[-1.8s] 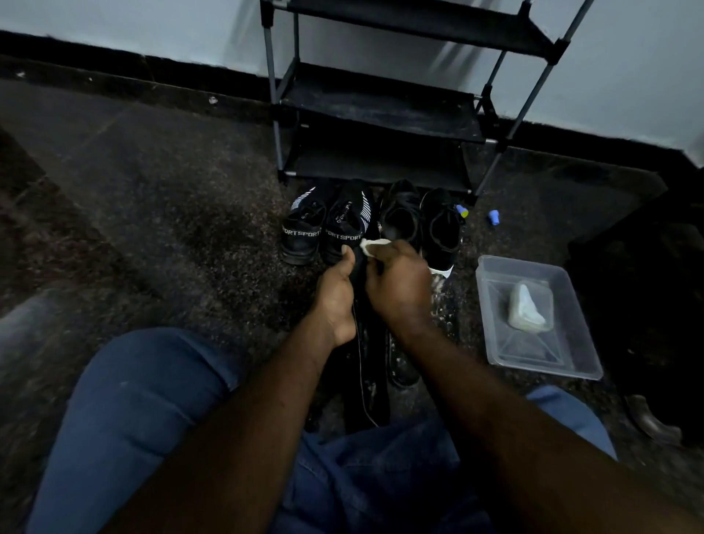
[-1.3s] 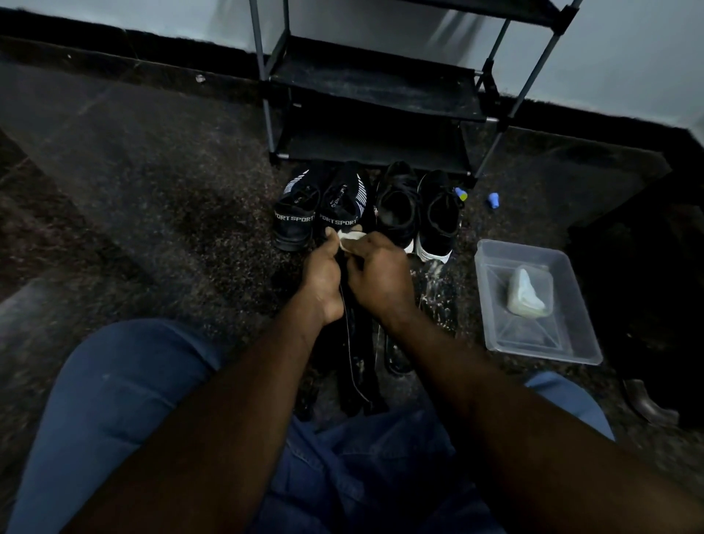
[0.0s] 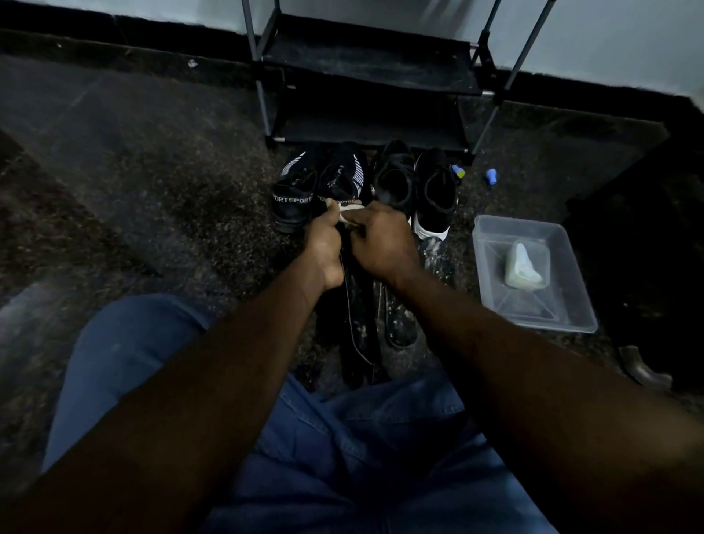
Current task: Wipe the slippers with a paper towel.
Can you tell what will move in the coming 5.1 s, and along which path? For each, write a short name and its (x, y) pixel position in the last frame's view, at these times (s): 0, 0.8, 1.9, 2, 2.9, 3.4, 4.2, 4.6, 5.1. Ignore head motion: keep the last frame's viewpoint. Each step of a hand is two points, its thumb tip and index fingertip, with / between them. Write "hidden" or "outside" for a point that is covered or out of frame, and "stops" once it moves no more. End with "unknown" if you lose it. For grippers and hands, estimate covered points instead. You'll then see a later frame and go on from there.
black insole: (361, 288) (362, 279) (386, 274) (371, 272) (362, 280) (358, 266) (357, 272) (359, 273) (364, 274)
crumpled white paper towel: (350, 211) (356, 214) (378, 206) (359, 200) (342, 216) (337, 206) (343, 203) (345, 203) (363, 206)
left hand: (334, 201)/(366, 213) (334, 199)/(363, 207) (362, 188)/(395, 200) (341, 184)/(374, 200) (323, 208)/(352, 219) (321, 202)/(354, 209) (329, 200)/(356, 209) (331, 201)/(360, 208) (339, 203)/(369, 213)
right hand: (354, 230)/(341, 218) (360, 229)/(350, 212) (382, 219)/(378, 203) (363, 212)/(363, 195) (345, 223)/(346, 214) (341, 211)/(337, 202) (343, 217)/(334, 208) (350, 222)/(339, 209) (368, 214)/(360, 204)

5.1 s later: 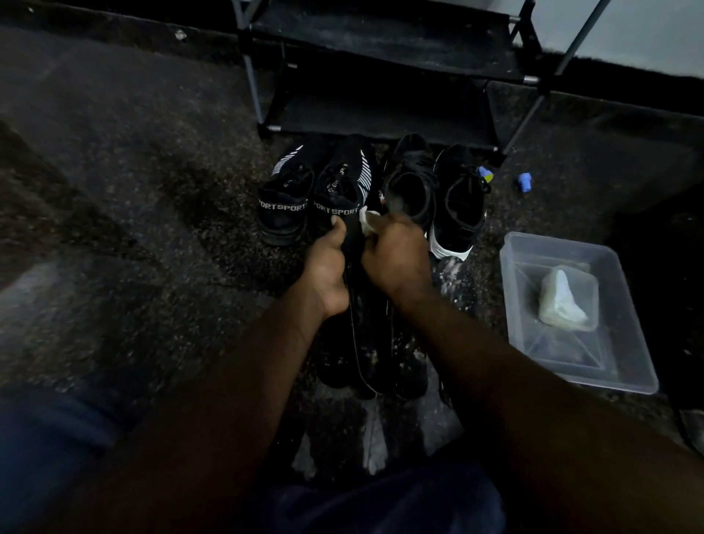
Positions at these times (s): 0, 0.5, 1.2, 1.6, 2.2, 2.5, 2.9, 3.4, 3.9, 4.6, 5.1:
crumpled white paper towel: (368, 221) (349, 225) (347, 221) (341, 225) (361, 220) (339, 248) (345, 232) (358, 216) (357, 218) (367, 223) (344, 258)
left hand: (337, 217)/(375, 228) (335, 220)/(365, 228) (337, 217)/(367, 227) (335, 220)/(359, 227) (337, 217)/(368, 228) (325, 216)/(361, 237) (333, 223)/(363, 235) (342, 221)/(376, 238) (343, 222)/(375, 238) (343, 223)/(381, 239) (331, 221)/(370, 238)
right hand: (374, 233)/(364, 218) (347, 242)/(341, 235) (346, 242)/(339, 232) (340, 247)/(330, 234) (367, 240)/(358, 220) (346, 272)/(331, 255) (348, 246)/(339, 231) (359, 217)/(355, 212) (359, 220)/(356, 220) (381, 232)/(379, 225) (356, 263)/(346, 261)

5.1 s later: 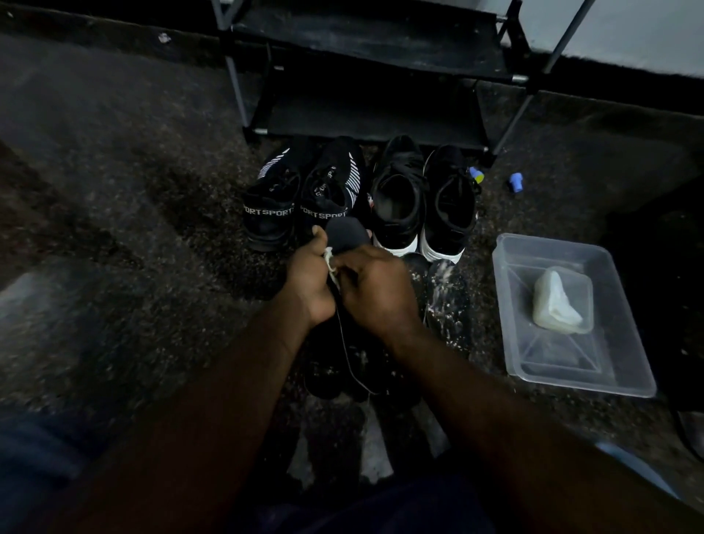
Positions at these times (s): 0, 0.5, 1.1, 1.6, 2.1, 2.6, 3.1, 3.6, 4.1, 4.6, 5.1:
black insole: (355, 306) (356, 307) (351, 301) (354, 303) (354, 300) (350, 293) (354, 295) (365, 313) (368, 309) (358, 293) (364, 284)
crumpled white paper towel: (331, 264) (331, 262) (358, 219) (334, 228) (351, 217) (354, 248) (350, 267) (375, 277) (370, 265) (355, 247) (375, 240)
left hand: (318, 226)/(359, 242) (315, 226)/(368, 246) (332, 214)/(372, 234) (326, 219)/(364, 236) (326, 219)/(373, 233) (312, 219)/(357, 233) (316, 222)/(356, 240) (335, 238)/(370, 255) (351, 241)/(397, 264) (331, 229)/(380, 245) (331, 221)/(382, 242)
right hand: (343, 269)/(333, 268) (338, 268)/(329, 267) (362, 219)/(361, 215) (343, 239)/(339, 236) (357, 221)/(359, 216) (363, 252)/(366, 249) (360, 269)/(363, 265) (382, 282)/(380, 275) (378, 273)/(378, 266) (362, 266)/(352, 257) (378, 250)/(377, 241)

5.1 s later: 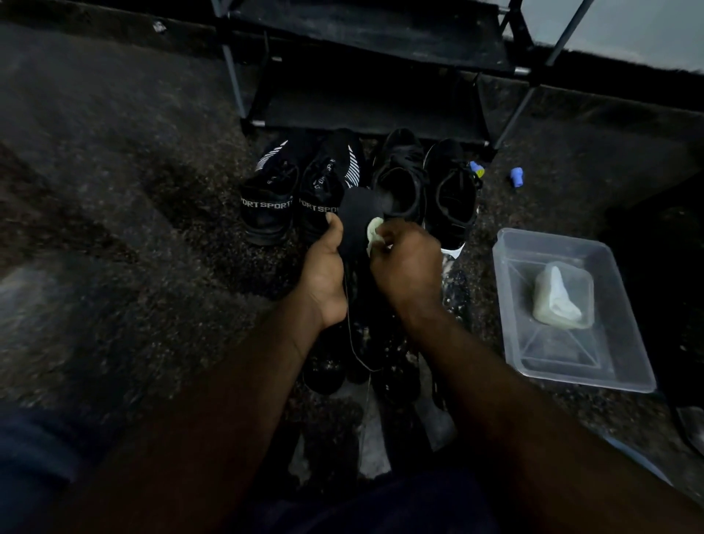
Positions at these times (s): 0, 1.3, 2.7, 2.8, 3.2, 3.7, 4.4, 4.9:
crumpled white paper towel: (375, 233) (378, 233) (337, 243) (339, 237) (346, 222) (369, 203) (369, 220) (361, 250)
right hand: (379, 243)/(378, 234) (378, 245)/(382, 238) (339, 258)/(331, 239) (342, 250)/(336, 235) (349, 237)/(337, 225) (372, 219)/(367, 200) (376, 231)/(368, 215) (371, 259)/(358, 247)

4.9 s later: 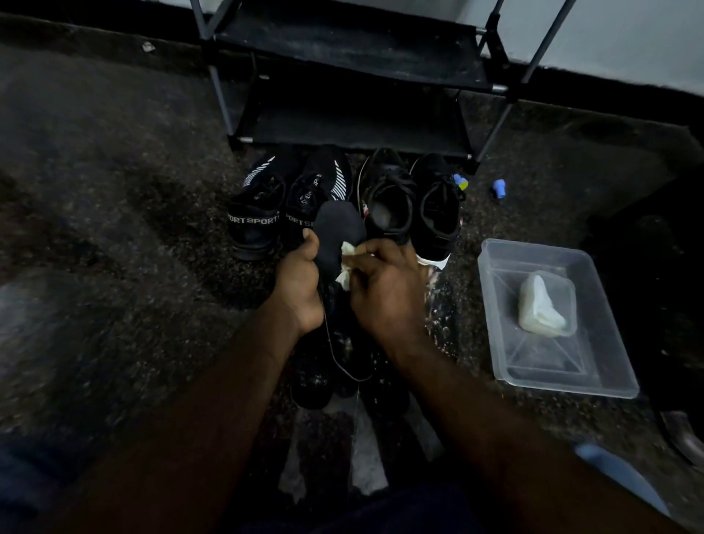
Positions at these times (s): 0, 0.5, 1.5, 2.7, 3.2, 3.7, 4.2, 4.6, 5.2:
black insole: (343, 290) (348, 293) (347, 293) (349, 294) (347, 293) (348, 292) (347, 278) (352, 272) (357, 286)
crumpled white paper towel: (347, 264) (349, 269) (350, 268) (333, 272) (341, 271) (360, 276) (366, 274) (369, 272) (349, 282)
left hand: (312, 231)/(362, 252) (316, 230)/(362, 252) (318, 233)/(358, 251) (316, 233)/(353, 253) (312, 235)/(358, 252) (315, 234)/(360, 252) (321, 250)/(370, 260) (327, 246)/(372, 256) (338, 243)/(379, 270)
right hand: (356, 272)/(344, 261) (358, 272)/(349, 259) (359, 269)/(348, 262) (344, 276)/(339, 265) (350, 274)/(345, 264) (363, 272)/(362, 270) (369, 268)/(368, 263) (388, 277)/(380, 265) (360, 289)/(349, 275)

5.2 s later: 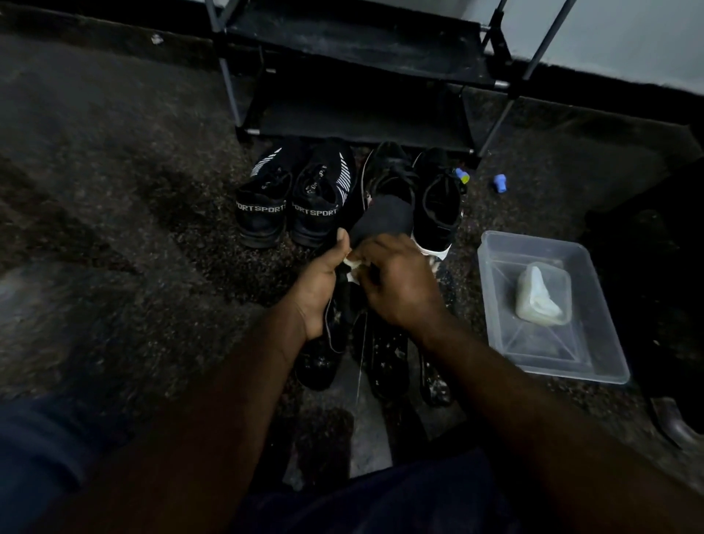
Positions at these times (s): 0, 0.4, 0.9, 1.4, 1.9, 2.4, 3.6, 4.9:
black insole: (361, 272) (365, 274) (365, 275) (365, 273) (359, 266) (353, 253) (354, 247) (355, 245)
crumpled white paper towel: (353, 268) (357, 259) (351, 266) (349, 263) (350, 258) (363, 262) (343, 258) (347, 255)
left hand: (344, 230)/(382, 257) (344, 235)/(376, 254) (343, 234)/(379, 258) (339, 231)/(374, 253) (335, 228)/(371, 250) (332, 232)/(363, 248) (330, 238)/(371, 253) (331, 234)/(374, 253)
right hand: (364, 274)/(354, 260) (365, 263)/(359, 252) (357, 258)/(352, 258) (357, 255)/(348, 253) (360, 258)/(350, 254) (374, 267)/(364, 260) (345, 261)/(346, 258) (351, 256)/(349, 252)

